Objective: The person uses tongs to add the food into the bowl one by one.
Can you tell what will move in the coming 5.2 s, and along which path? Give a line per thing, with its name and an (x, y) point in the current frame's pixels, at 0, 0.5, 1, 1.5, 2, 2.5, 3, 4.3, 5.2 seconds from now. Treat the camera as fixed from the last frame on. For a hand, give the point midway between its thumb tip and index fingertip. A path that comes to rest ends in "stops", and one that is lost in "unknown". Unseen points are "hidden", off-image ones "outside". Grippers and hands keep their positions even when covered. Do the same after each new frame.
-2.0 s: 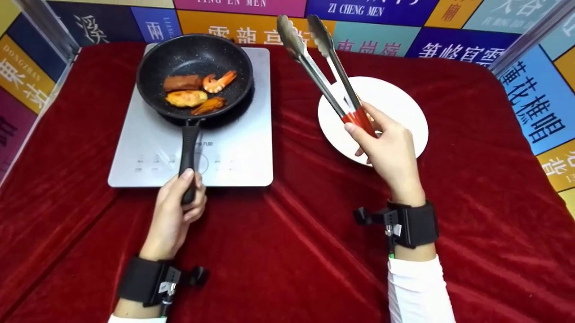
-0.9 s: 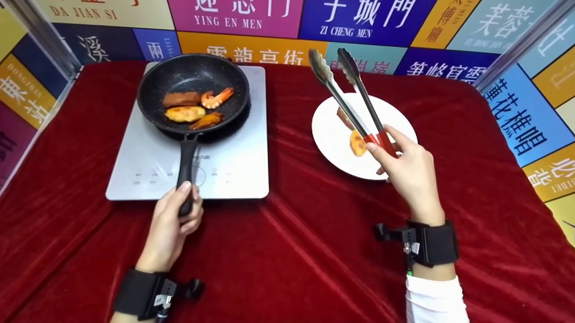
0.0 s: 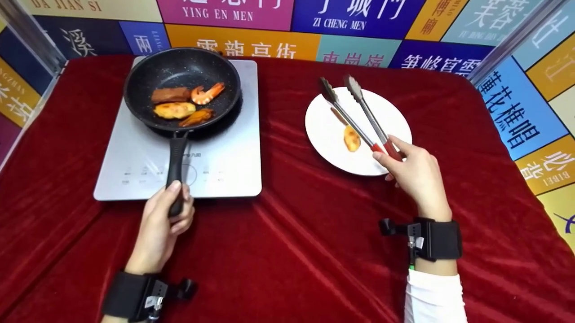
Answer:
metal tongs with red handles: (367, 127) (371, 135) (372, 139) (370, 144) (370, 145) (369, 145) (370, 140) (379, 135) (382, 134)
brown strip of meat: (339, 116) (339, 116) (339, 116) (339, 116) (339, 116) (338, 113) (341, 106) (343, 101) (342, 98)
right hand: (383, 141) (385, 148) (384, 152) (387, 155) (385, 157) (387, 157) (383, 156) (392, 153) (396, 153)

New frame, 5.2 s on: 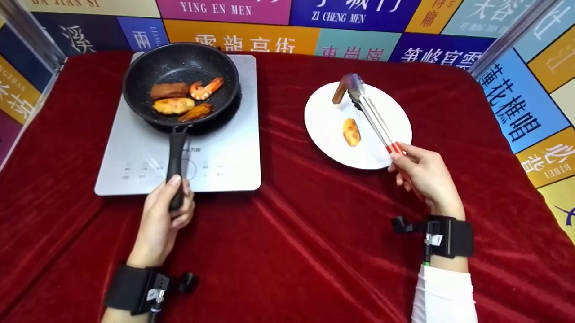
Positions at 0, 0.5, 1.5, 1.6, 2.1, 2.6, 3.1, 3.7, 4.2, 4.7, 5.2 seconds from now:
metal tongs with red handles: (381, 127) (376, 119) (338, 110) (333, 110) (297, 109) (280, 112) (279, 112) (276, 115) (281, 117) (294, 117) (311, 128)
brown strip of meat: (341, 91) (333, 75) (288, 64) (280, 63) (241, 65) (224, 70) (208, 99) stops
right hand: (396, 146) (391, 140) (356, 133) (351, 133) (321, 131) (305, 131) (302, 131) (301, 134) (305, 135) (317, 136) (333, 148)

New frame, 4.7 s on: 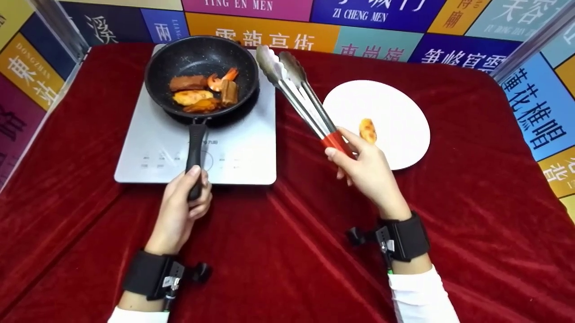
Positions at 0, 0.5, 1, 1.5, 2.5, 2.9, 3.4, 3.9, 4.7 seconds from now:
metal tongs with red handles: (314, 113) (329, 125) (361, 140) (383, 157) (395, 171) (394, 172) (409, 180) (401, 184) (381, 162)
golden chicken wing: (367, 131) (367, 131) (367, 131) (367, 131) (367, 131) (373, 135) (373, 143) (359, 144) (334, 120)
right hand: (336, 134) (351, 146) (381, 160) (402, 172) (412, 188) (410, 187) (418, 186) (415, 191) (394, 173)

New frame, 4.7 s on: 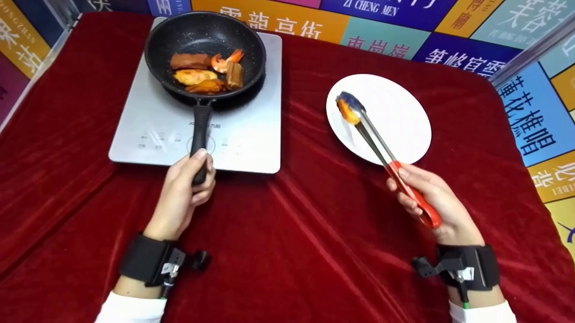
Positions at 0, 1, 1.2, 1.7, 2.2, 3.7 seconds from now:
metal tongs with red handles: (386, 158) (298, 74) (284, 65) (262, 59) (255, 53) (337, 136)
golden chicken wing: (347, 111) (260, 28) (241, 20) (218, 24) (204, 44) (204, 44)
right hand: (398, 169) (307, 80) (292, 71) (266, 65) (262, 61) (351, 146)

